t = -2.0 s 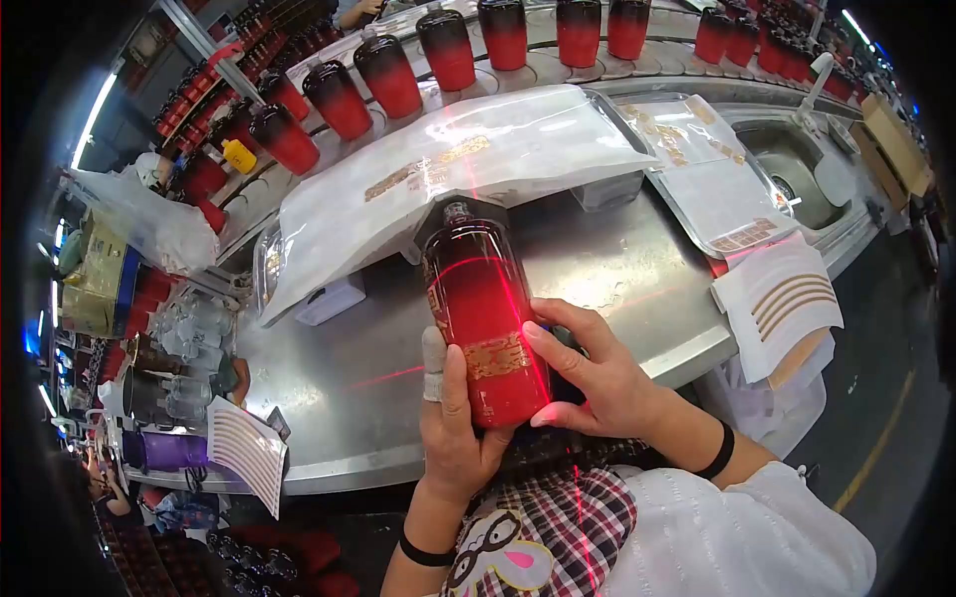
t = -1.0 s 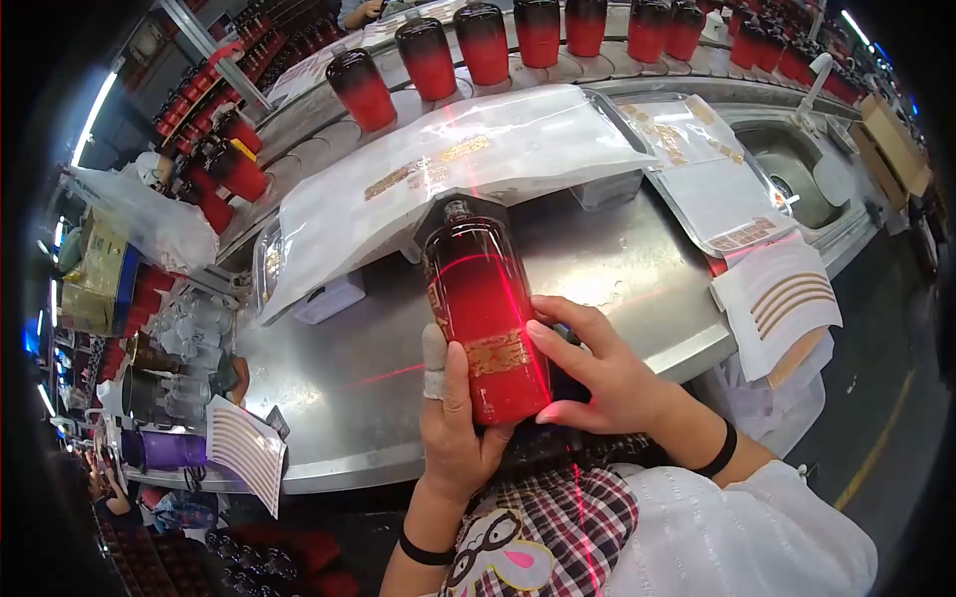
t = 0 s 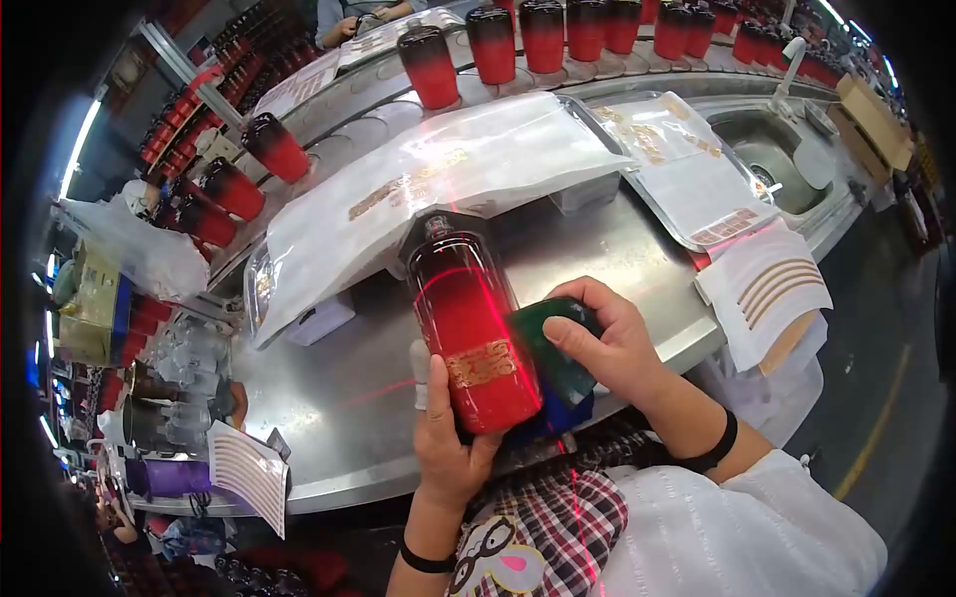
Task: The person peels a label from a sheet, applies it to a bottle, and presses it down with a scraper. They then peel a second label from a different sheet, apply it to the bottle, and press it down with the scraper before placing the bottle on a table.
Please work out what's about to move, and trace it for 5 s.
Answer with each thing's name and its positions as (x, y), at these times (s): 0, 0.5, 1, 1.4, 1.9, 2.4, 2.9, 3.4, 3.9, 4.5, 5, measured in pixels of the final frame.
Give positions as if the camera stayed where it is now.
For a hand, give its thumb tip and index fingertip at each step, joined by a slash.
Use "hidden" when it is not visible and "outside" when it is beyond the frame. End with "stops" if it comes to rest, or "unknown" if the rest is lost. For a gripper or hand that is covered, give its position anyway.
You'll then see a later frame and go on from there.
dark green scraper: (553, 342) (562, 344) (563, 339) (563, 329) (548, 322) (549, 327) (538, 341) (540, 375) (522, 440) (507, 352) (504, 447)
left hand: (514, 422)/(431, 354) (507, 423)/(424, 352) (540, 413)/(530, 350) (530, 417)/(472, 355) (534, 420)/(466, 348) (535, 420)/(482, 349) (532, 423)/(475, 348) (507, 416)/(426, 351) stops
right hand: (546, 328)/(546, 308) (556, 331)/(550, 310) (559, 326)/(556, 306) (559, 319)/(559, 296) (541, 330)/(543, 300) (548, 329)/(549, 306) (541, 356)/(538, 329) (530, 379)/(518, 348) (527, 420)/(507, 398) (511, 353)/(503, 326) (517, 445)/(477, 432)

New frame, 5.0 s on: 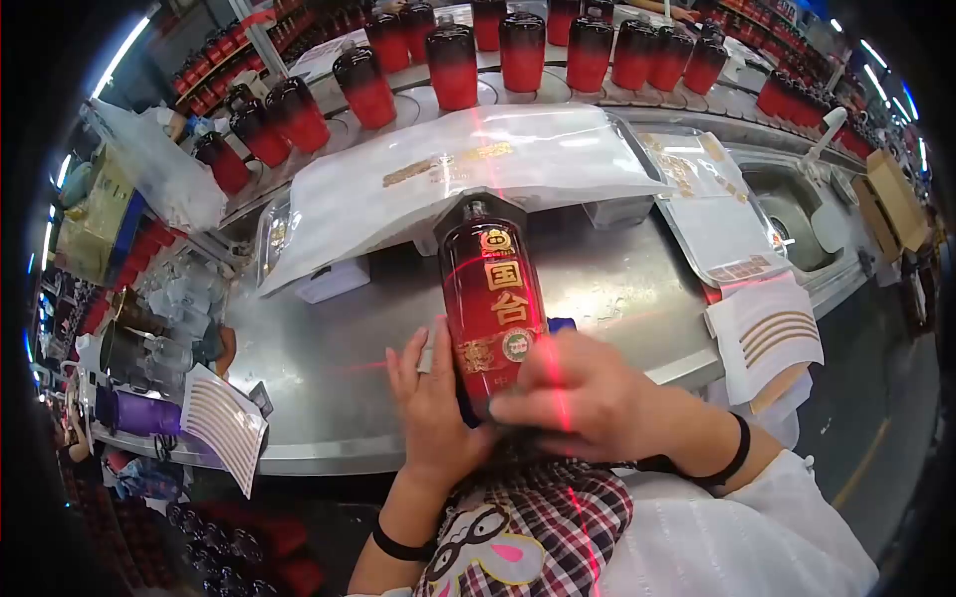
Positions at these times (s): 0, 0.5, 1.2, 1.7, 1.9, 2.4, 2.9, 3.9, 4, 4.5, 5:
dark green scraper: (526, 433) (525, 425) (549, 340) (545, 348) (553, 389) (558, 344) (561, 343) (566, 342) (577, 337) stops
left hand: (519, 405)/(446, 328) (517, 407)/(449, 332) (519, 408)/(451, 335) (516, 410)/(448, 337) (519, 416)/(444, 328) (486, 326)/(457, 279) (487, 354)/(429, 293) (499, 338)/(444, 287) (504, 341)/(442, 286) (504, 342)/(440, 282) (508, 336)/(439, 275)
right hand: (534, 434)/(506, 413) (528, 422)/(500, 400) (551, 351)/(545, 317) (546, 365)/(540, 329) (538, 401)/(533, 367) (554, 336)/(557, 324) (555, 336)/(557, 322) (561, 333)/(563, 322) (572, 325)/(570, 317) stops

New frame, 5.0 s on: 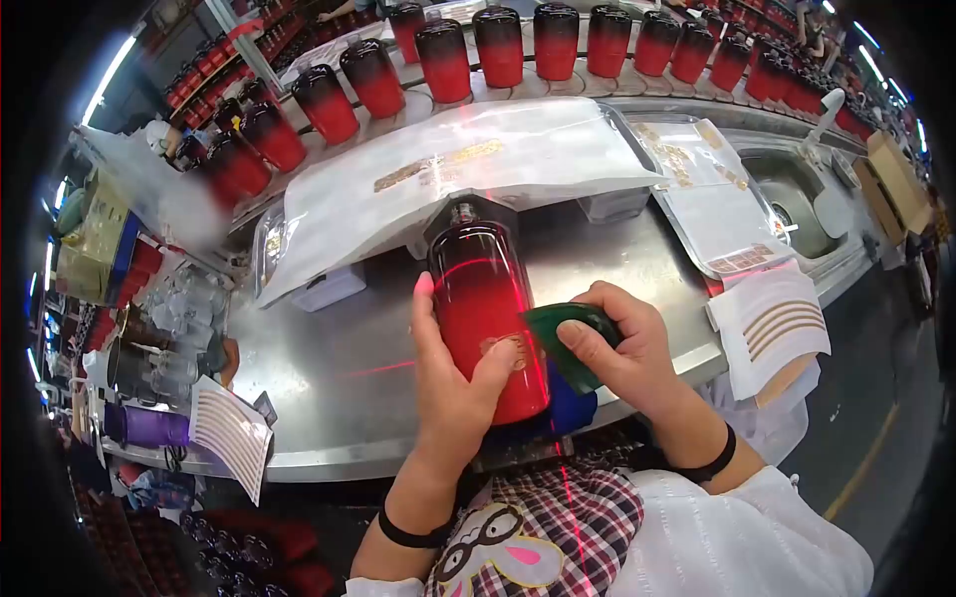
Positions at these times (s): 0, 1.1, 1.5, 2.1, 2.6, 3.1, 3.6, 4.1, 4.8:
dark green scraper: (568, 337) (518, 330) (559, 273) (571, 330) (556, 321) (549, 416) (608, 354) (550, 392) (562, 370)
left hand: (499, 340)/(428, 280) (454, 352)/(424, 300) (494, 409)/(486, 355) (509, 412)/(506, 364) (514, 417)/(477, 356) (520, 416)/(442, 345) stops
right hand: (562, 332)/(564, 321) (515, 345)/(518, 317) (544, 265)/(554, 243) (563, 324)/(564, 306) (545, 318)/(550, 290) (554, 411)/(541, 381) (608, 348)/(606, 329) (536, 409)/(536, 377) (557, 368)/(559, 346)

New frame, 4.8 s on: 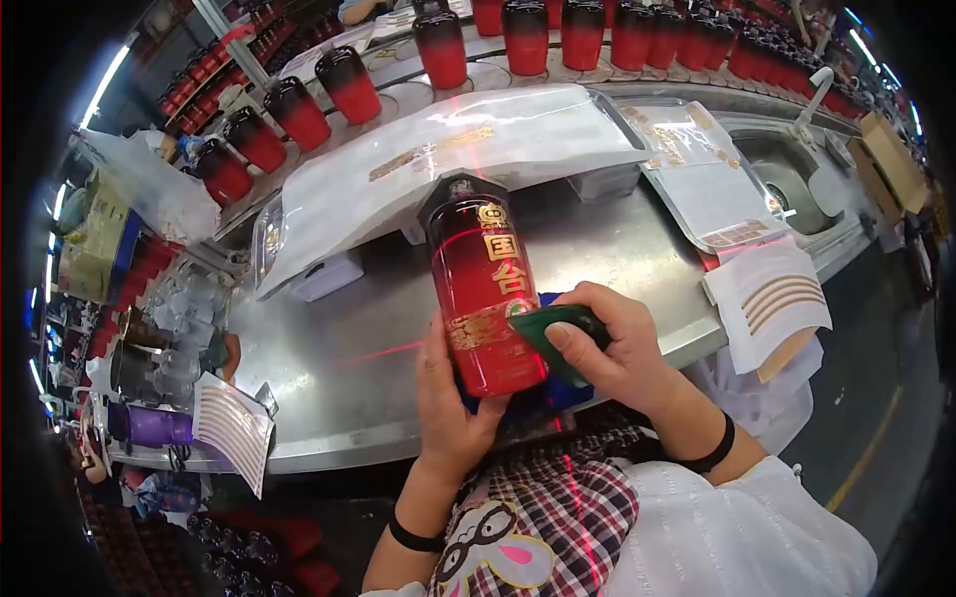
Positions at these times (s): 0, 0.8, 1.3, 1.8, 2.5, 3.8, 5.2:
red and black glass bottle: (484, 290) (491, 289) (492, 285) (498, 285) (507, 284) (508, 284) (489, 287)
dark green scraper: (556, 337) (626, 313) hidden hidden hidden hidden hidden
thin curved gold strip label: (786, 301) (786, 301) (786, 301) (799, 307) (810, 299) (854, 233) (537, 394)
right hand: (550, 334)/(552, 314) (633, 319)/(620, 289) (779, 312)/(770, 293) (784, 317)/(778, 305) (787, 312)/(787, 298) (835, 228)/(833, 227) (566, 392)/(571, 380)

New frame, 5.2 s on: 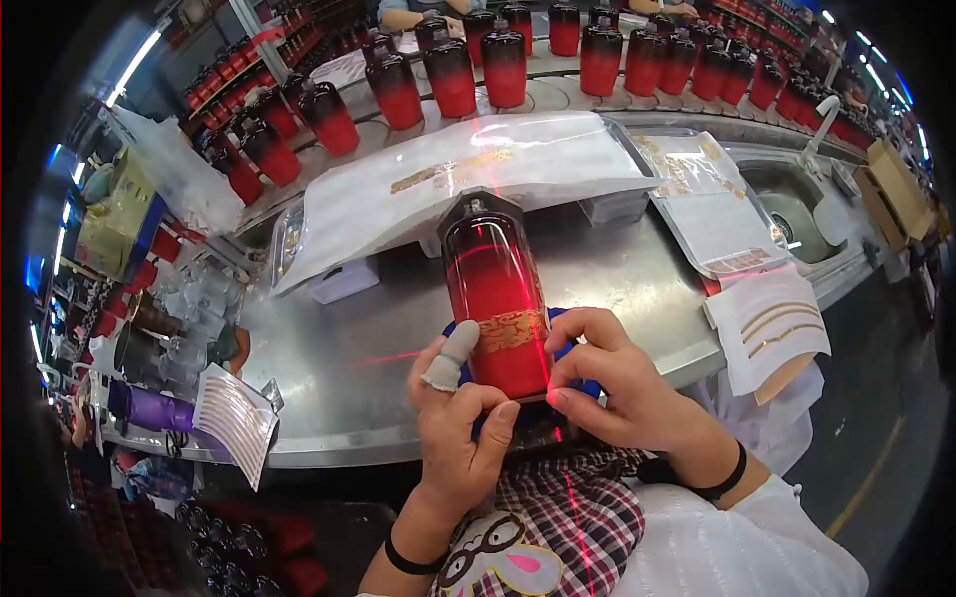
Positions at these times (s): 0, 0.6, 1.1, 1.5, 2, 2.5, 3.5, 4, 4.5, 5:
left hand: (515, 404)/(503, 404) (488, 395)/(477, 397) (470, 386)/(458, 372) (491, 383)/(450, 343) (483, 384)/(451, 340) (496, 384)/(450, 335) (498, 385)/(452, 336) (499, 385)/(450, 336) (498, 385)/(451, 336) (479, 384)/(451, 338)
right hand: (556, 401)/(562, 391) (547, 398)/(562, 383) (548, 392)/(562, 382) (554, 386)/(568, 379) (554, 383)/(570, 376) (552, 386)/(566, 379) (548, 390)/(558, 379) stops

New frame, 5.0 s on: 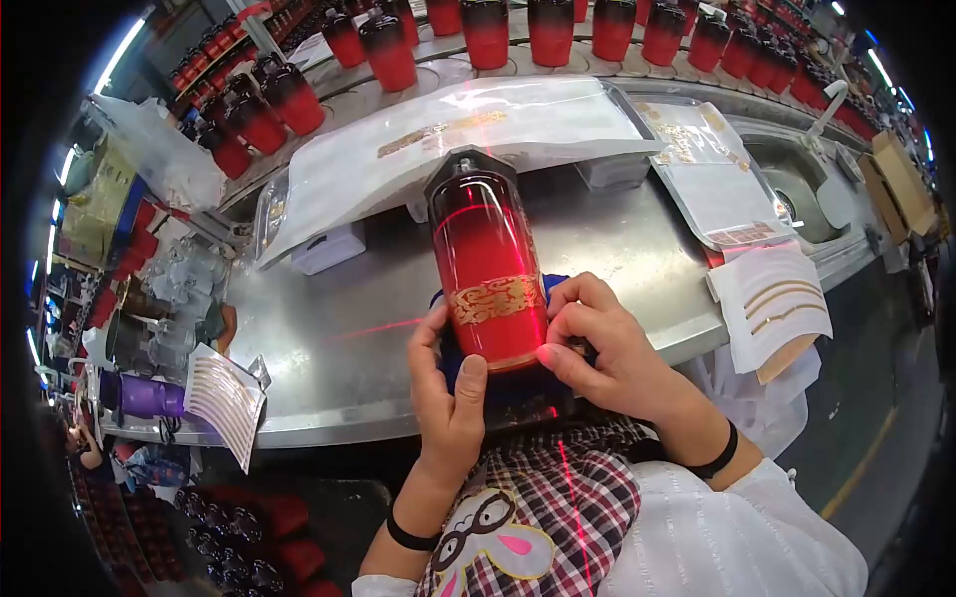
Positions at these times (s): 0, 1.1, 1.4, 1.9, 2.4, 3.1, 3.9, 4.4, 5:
dark green scraper: (584, 351) (588, 346) (592, 343) (593, 344) (597, 340) (606, 337) stops
thin curved gold strip label: (514, 361) (518, 360) (528, 359) (539, 354) (542, 355) (540, 354) (535, 355) (544, 353) (544, 352)
left hand: (475, 355)/(445, 306) (493, 394)/(499, 395) (505, 399)/(514, 398) (516, 389)/(525, 390) (511, 386)/(523, 386) (512, 389)/(522, 394) (505, 391)/(516, 392) (513, 384)/(524, 386) (509, 384)/(523, 389)
right hand: (543, 358)/(558, 349) (549, 359)/(561, 349) (555, 361)/(564, 352) (554, 360)/(565, 351) (561, 354)/(571, 345) (567, 354)/(577, 343) stops

